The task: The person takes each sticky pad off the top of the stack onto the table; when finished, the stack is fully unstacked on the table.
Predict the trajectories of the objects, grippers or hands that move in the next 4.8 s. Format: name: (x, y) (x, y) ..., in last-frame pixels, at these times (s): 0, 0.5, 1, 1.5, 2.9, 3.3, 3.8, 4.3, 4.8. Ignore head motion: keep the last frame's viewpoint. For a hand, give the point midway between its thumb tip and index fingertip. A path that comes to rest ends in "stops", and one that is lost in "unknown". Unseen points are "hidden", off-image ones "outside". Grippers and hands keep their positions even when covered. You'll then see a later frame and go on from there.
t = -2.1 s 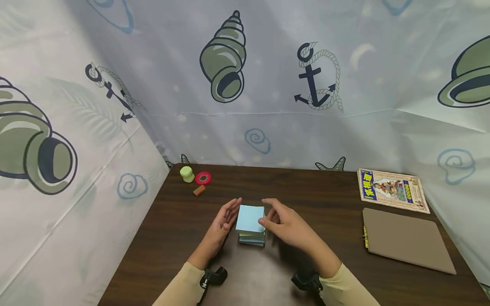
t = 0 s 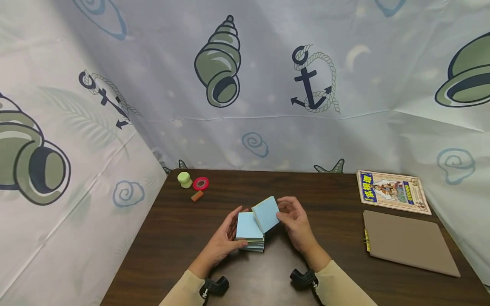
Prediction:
blue sticky pad: (266, 214) (276, 197) (272, 183) (265, 188) stops
right hand: (270, 207) (279, 194) (273, 183) (265, 188) (271, 183) (265, 186) (254, 208) (246, 220) (249, 220)

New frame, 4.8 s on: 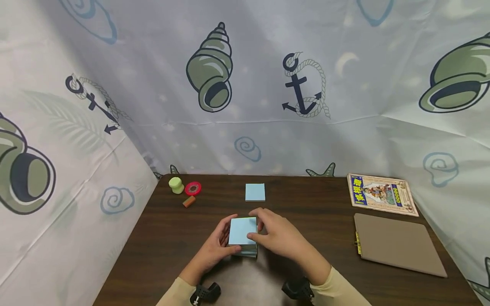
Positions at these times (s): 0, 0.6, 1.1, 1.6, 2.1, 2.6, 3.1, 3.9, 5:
blue sticky pad: (243, 231) (243, 231) (246, 231) (253, 215) (262, 206) (284, 191) (288, 192) (282, 191) (283, 191)
right hand: (242, 225) (243, 228) (246, 228) (251, 210) (261, 200) (284, 189) (287, 193) (279, 198) (275, 195)

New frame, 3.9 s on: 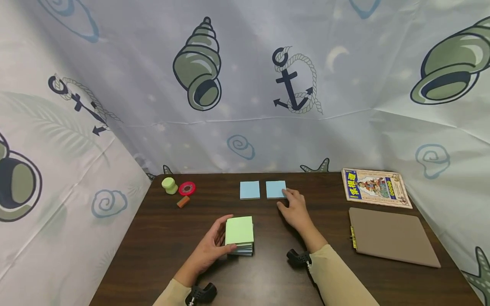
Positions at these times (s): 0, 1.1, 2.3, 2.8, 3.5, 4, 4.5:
green sticky pad: (240, 230) (240, 230) (239, 230) (242, 230) (247, 221) (264, 206) (290, 191)
right hand: (274, 195) (269, 192) (239, 227) (241, 227) (244, 215) (261, 201) (288, 187)

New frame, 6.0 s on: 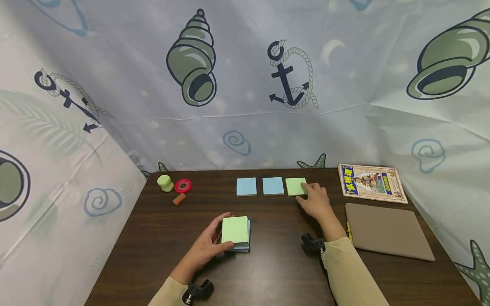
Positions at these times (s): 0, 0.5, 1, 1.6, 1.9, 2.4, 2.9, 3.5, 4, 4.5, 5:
green sticky pad: (235, 229) (235, 229) (235, 229) (235, 229) (235, 230) (235, 230) (236, 229) (248, 221) (263, 203) (296, 189) (317, 182)
right hand: (293, 189) (291, 186) (271, 188) (240, 213) (233, 223) (232, 228) (234, 228) (244, 218) (259, 197) (294, 183) (316, 179)

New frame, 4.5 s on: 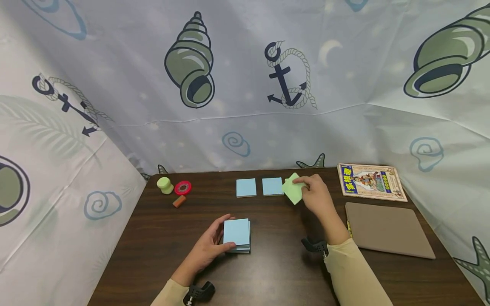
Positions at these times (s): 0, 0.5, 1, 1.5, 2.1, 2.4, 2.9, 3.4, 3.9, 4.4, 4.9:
green sticky pad: (295, 189) (316, 182) (321, 185) stops
right hand: (294, 183) (316, 179) (316, 185) (314, 188) (307, 183) (289, 184) (256, 200) (236, 221) (233, 229) (233, 230) (237, 227)

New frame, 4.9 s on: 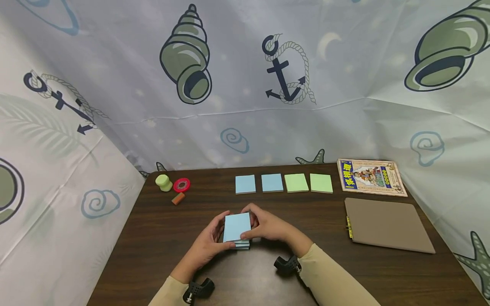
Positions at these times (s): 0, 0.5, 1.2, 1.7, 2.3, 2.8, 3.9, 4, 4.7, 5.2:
blue sticky pad: (237, 227) (245, 215) (255, 200) (252, 203) stops
right hand: (236, 224) (242, 212) (251, 199) (247, 203) (245, 206) (247, 204) (240, 218) (238, 220) (235, 230) (236, 226)

